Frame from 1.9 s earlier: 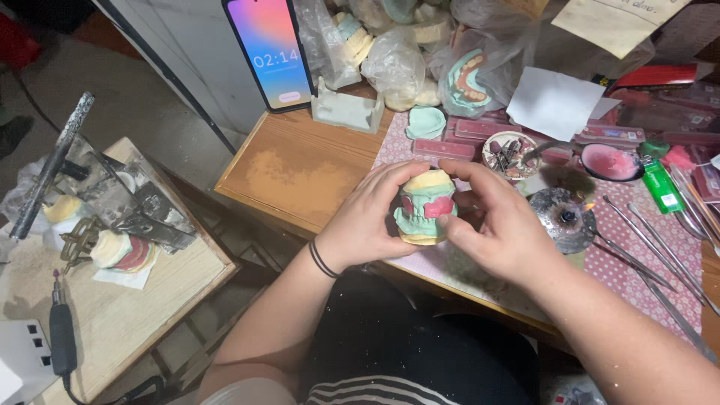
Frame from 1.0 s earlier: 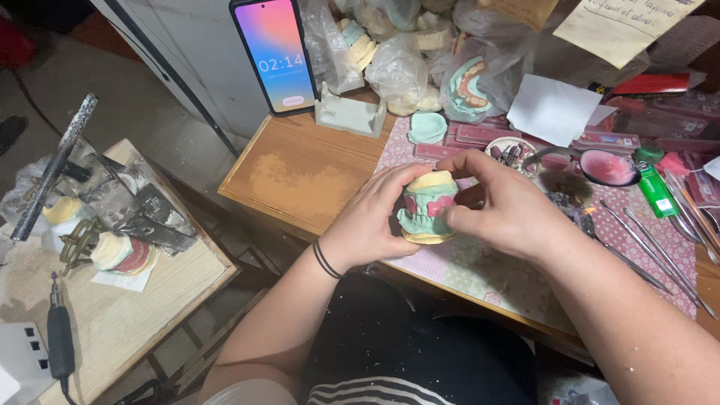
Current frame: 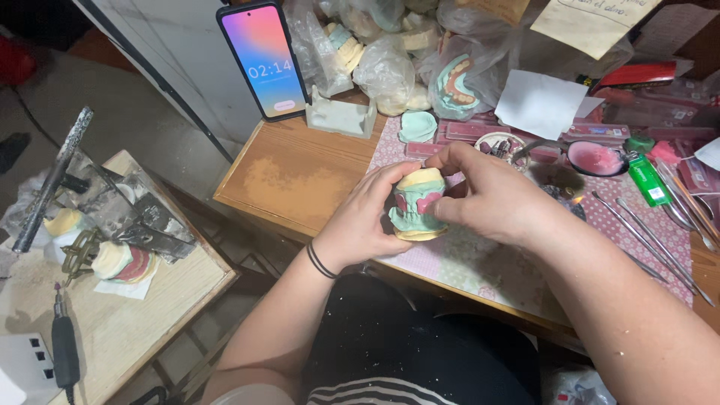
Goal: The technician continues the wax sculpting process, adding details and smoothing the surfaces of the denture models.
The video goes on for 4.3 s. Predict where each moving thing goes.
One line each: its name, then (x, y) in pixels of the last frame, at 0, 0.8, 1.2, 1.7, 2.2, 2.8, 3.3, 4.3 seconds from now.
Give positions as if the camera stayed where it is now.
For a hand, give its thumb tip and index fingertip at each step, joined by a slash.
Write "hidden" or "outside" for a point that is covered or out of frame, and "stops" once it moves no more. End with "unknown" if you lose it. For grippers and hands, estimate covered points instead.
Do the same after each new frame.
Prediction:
thin metal carving tool: (639, 241) (639, 241) (639, 241) (639, 241) (639, 241) (639, 241) (642, 232) (456, 293)
left hand: (412, 244)/(416, 168) (414, 245)/(417, 168) (411, 244)/(417, 168) (409, 245)/(415, 170) (421, 242)/(415, 169) (428, 238)/(425, 168) (430, 239)/(426, 170) (419, 242)/(415, 171)
right hand: (440, 208)/(433, 170) (438, 208)/(435, 171) (439, 213)/(436, 172) (433, 212)/(431, 172) (510, 214)/(494, 214) (619, 256)/(624, 263) (672, 272)/(675, 255) (426, 250)/(445, 261)

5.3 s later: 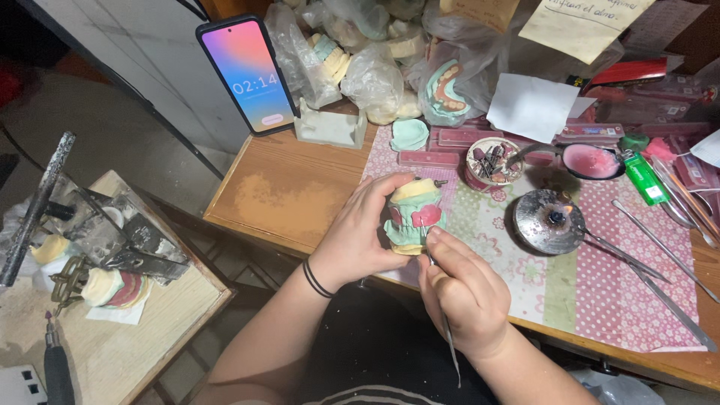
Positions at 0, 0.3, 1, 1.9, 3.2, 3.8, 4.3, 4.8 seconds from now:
green and yellow dental model with pink wax: (414, 216) (414, 216) (414, 216) (413, 217) (415, 217) (413, 218) (412, 218) (340, 178)
thin metal carving tool: (443, 309) (439, 308) (442, 309) (454, 313) (630, 239) stops
left hand: (418, 254)/(409, 181) (415, 251)/(410, 181) (421, 254)/(407, 180) (417, 252)/(407, 180) (423, 254)/(414, 181) (421, 255)/(407, 181) (422, 255)/(406, 176) (363, 212)/(311, 154)
right hand: (421, 263)/(434, 277) (422, 262)/(436, 281) (422, 265)/(435, 280) (423, 266)/(445, 278) (674, 265)/(681, 238) (638, 265)/(626, 265) (573, 259)/(602, 262) (388, 331)/(385, 291)

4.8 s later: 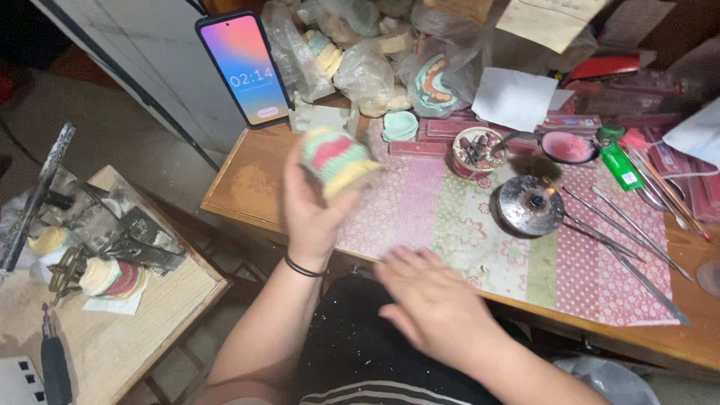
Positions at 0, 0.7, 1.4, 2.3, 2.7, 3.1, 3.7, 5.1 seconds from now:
green and yellow dental model with pink wax: (336, 162) (400, 201) (398, 200) (406, 208) (395, 203) (394, 201) (411, 196) (511, 240)
metal wax spatula: (602, 237) (602, 237) (602, 237) (602, 237) (602, 237) (602, 237) (595, 236) (623, 214)
left hand: (358, 194)/(309, 139) (408, 242)/(392, 162) (403, 234)/(388, 160) (423, 240)/(406, 174) (408, 239)/(392, 167) (400, 244)/(392, 162) (431, 230)/(399, 157) (510, 269)/(512, 205)
right hand: (382, 309)/(379, 271) (445, 297)/(494, 240) (600, 340)/(700, 324) outside (507, 255)/(509, 250) (451, 220)/(464, 195) (607, 250)/(607, 246) (626, 211)/(602, 201)

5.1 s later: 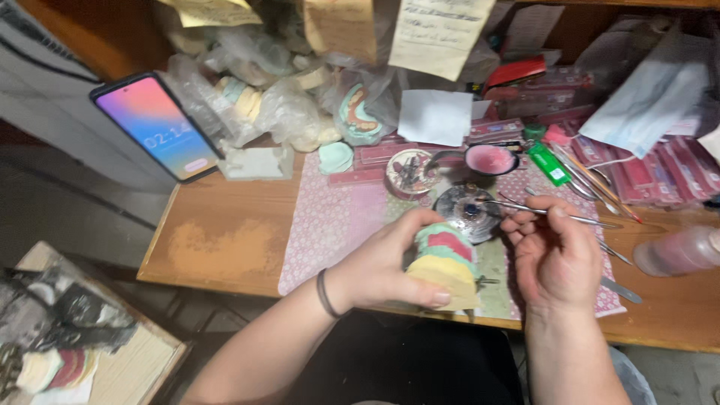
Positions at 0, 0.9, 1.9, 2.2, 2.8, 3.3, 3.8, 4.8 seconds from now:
green and yellow dental model with pink wax: (444, 264) (422, 238) (419, 252) stops
metal wax spatula: (551, 213) (548, 211) (560, 191) (556, 190) (561, 198) (548, 206) (501, 253) (562, 188)
left hand: (444, 299)/(444, 226) (425, 281)/(408, 191) (426, 290)/(416, 202) (427, 288)/(417, 207) (426, 287)/(416, 205) (427, 286)/(418, 211) (428, 290)/(425, 214) (427, 292)/(416, 210)
right hand: (552, 210)/(531, 203) (560, 206)/(542, 205) (575, 184)/(555, 183) (568, 181)/(549, 180) (573, 192)/(555, 190) (566, 205)/(549, 201) (516, 252)/(498, 248) (573, 178)/(552, 178)

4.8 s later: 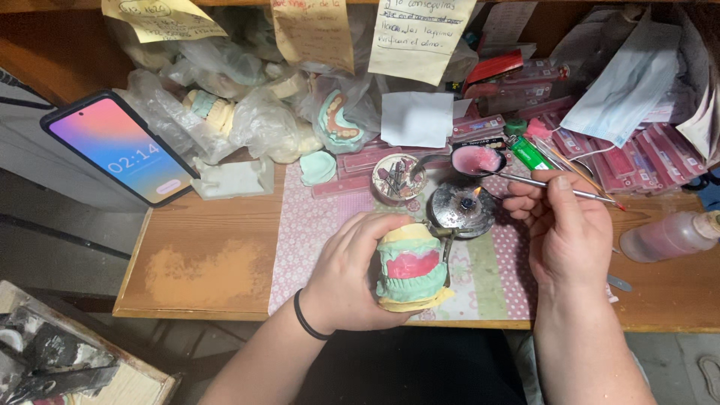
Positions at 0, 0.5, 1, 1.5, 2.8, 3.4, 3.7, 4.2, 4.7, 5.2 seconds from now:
green and yellow dental model with pink wax: (411, 268) (413, 266) (411, 265) (412, 264) (393, 252) (406, 263) (411, 273) (419, 283) (420, 284) (417, 270)
metal wax spatula: (548, 186) (545, 206) (506, 257) (513, 254) (550, 188) (543, 201) (508, 246) (508, 268) (512, 277) (555, 193)
left hand: (423, 305)/(405, 222) (424, 299)/(406, 221) (422, 301)/(404, 220) (423, 297)/(404, 221) (417, 292)/(367, 210) (434, 302)/(407, 228) (427, 322)/(417, 220) (429, 337)/(441, 218) (431, 342)/(442, 218) (431, 336)/(430, 215)
right hand: (558, 176)/(537, 176) (558, 199)/(534, 199) (516, 257)/(497, 251) (519, 258)/(501, 251) (562, 176)/(534, 176) (562, 193)/(533, 191) (529, 239)/(501, 236) (511, 268)/(490, 260) (516, 280)/(499, 273) (567, 181)/(543, 182)

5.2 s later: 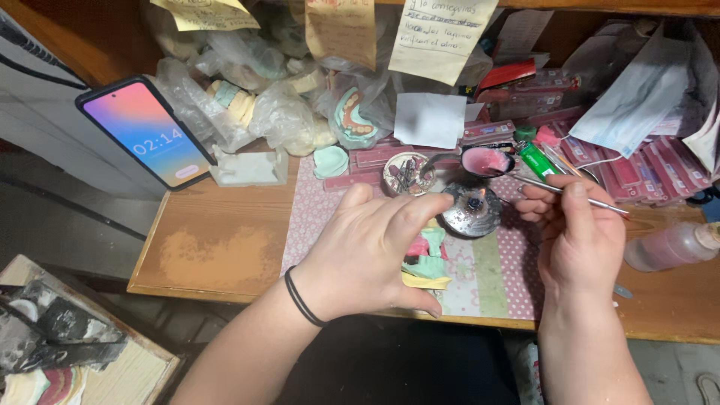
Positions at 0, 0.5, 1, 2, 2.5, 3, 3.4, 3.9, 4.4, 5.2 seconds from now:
green and yellow dental model with pink wax: (425, 256) (428, 250) (433, 257) (432, 257) (432, 253) (432, 251) (433, 266) (431, 273) (432, 273) (431, 264)
metal wax spatula: (562, 192) (556, 199) (541, 231) (549, 283) (556, 191) (538, 203) (507, 238) (505, 264) (507, 271) (497, 296)
left hand: (435, 322)/(441, 203) (436, 310)/(441, 199) (443, 304)/(449, 208) (449, 319)/(444, 204) (444, 311)/(446, 204) (440, 308)/(448, 207) (432, 322)/(458, 211) (432, 329)/(462, 216) (433, 329)/(461, 215) (440, 325)/(453, 208)
right hand: (575, 181)/(551, 182) (571, 190)/(547, 189) (565, 224)/(537, 224) (544, 256)/(524, 260) (571, 179)/(545, 181) (563, 196)/(538, 196) (533, 227)/(506, 229) (502, 264)/(483, 260) (512, 271)/(494, 266) (499, 305)/(487, 291)

